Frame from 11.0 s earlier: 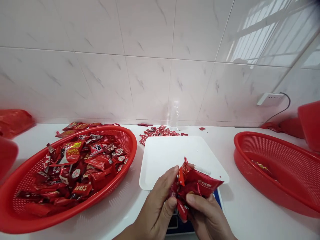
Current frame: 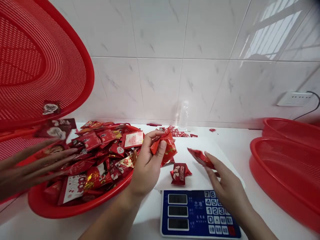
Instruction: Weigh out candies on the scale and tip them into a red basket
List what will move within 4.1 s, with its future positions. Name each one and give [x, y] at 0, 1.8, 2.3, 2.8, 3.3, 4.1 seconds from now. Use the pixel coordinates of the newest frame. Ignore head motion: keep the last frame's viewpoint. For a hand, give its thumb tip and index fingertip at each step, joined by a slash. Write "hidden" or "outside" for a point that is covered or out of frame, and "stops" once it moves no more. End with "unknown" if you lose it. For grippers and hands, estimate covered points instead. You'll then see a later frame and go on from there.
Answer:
bright red candy packet: [200, 157] hidden hidden [176, 226] [169, 229] [180, 233]
red candy packet with yellow print: [165, 147] [187, 165] [187, 165] [187, 165] hidden hidden
small red candy: hidden [144, 150] [173, 171] [166, 171] hidden hidden
handful of dark red candies: [180, 173] [180, 173] [180, 173] [180, 173] [165, 168] [171, 166]
left hand: [164, 141]/[164, 135] [146, 154]/[148, 167] [178, 184]/[173, 162] [177, 230]/[181, 223] [172, 237]/[172, 230] outside/[178, 236]

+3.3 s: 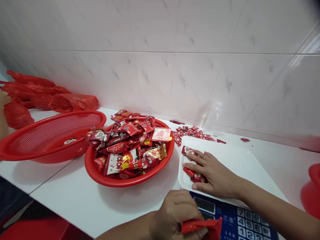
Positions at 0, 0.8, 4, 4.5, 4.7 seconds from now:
bright red candy packet: [204, 227] [210, 234] [217, 172] stops
handful of dark red candies: [193, 165] [197, 165] hidden outside outside
red and white double-happiness packet: [116, 163] [116, 163] [199, 191] [232, 197] [244, 197]
left hand: [210, 237]/[204, 229] outside/[206, 236] [182, 174]/[180, 160] [222, 181]/[222, 174] [225, 184]/[243, 183]
right hand: [193, 190]/[183, 167] [196, 166]/[194, 161] unknown

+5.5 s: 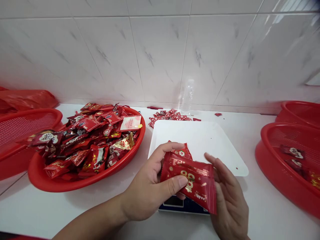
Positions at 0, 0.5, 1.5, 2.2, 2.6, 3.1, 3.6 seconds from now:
bright red candy packet: [181, 151] [181, 151] [181, 151] [181, 151] [181, 151] [176, 156] [175, 157]
red and white double-happiness packet: [190, 181] [194, 177] [196, 178] [199, 174] [170, 137] stops
left hand: [189, 181]/[185, 150] [192, 182]/[187, 148] [180, 165]/[183, 148] [180, 167]/[181, 147] [164, 142]/[168, 138] [177, 163]/[175, 148] [166, 145]/[165, 145]
right hand: [214, 188]/[213, 164] [204, 188]/[197, 190] [196, 209]/[189, 208] [206, 184]/[196, 183] [193, 180]/[193, 164] [178, 182]/[178, 166] [180, 182]/[181, 163]

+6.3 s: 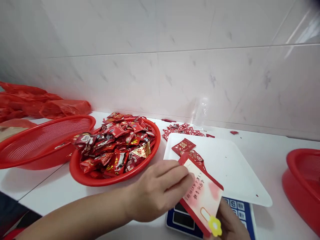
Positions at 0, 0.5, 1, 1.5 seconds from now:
pink packet with red border and yellow flower: [201, 195] [216, 192] [210, 190] [205, 190]
left hand: [184, 188]/[197, 181] [192, 194]/[197, 171] [197, 188]/[195, 169] [204, 201]/[201, 173]
right hand: [201, 230]/[201, 185] [218, 200]/[205, 189] [213, 213]/[206, 228] [208, 208]/[203, 226]

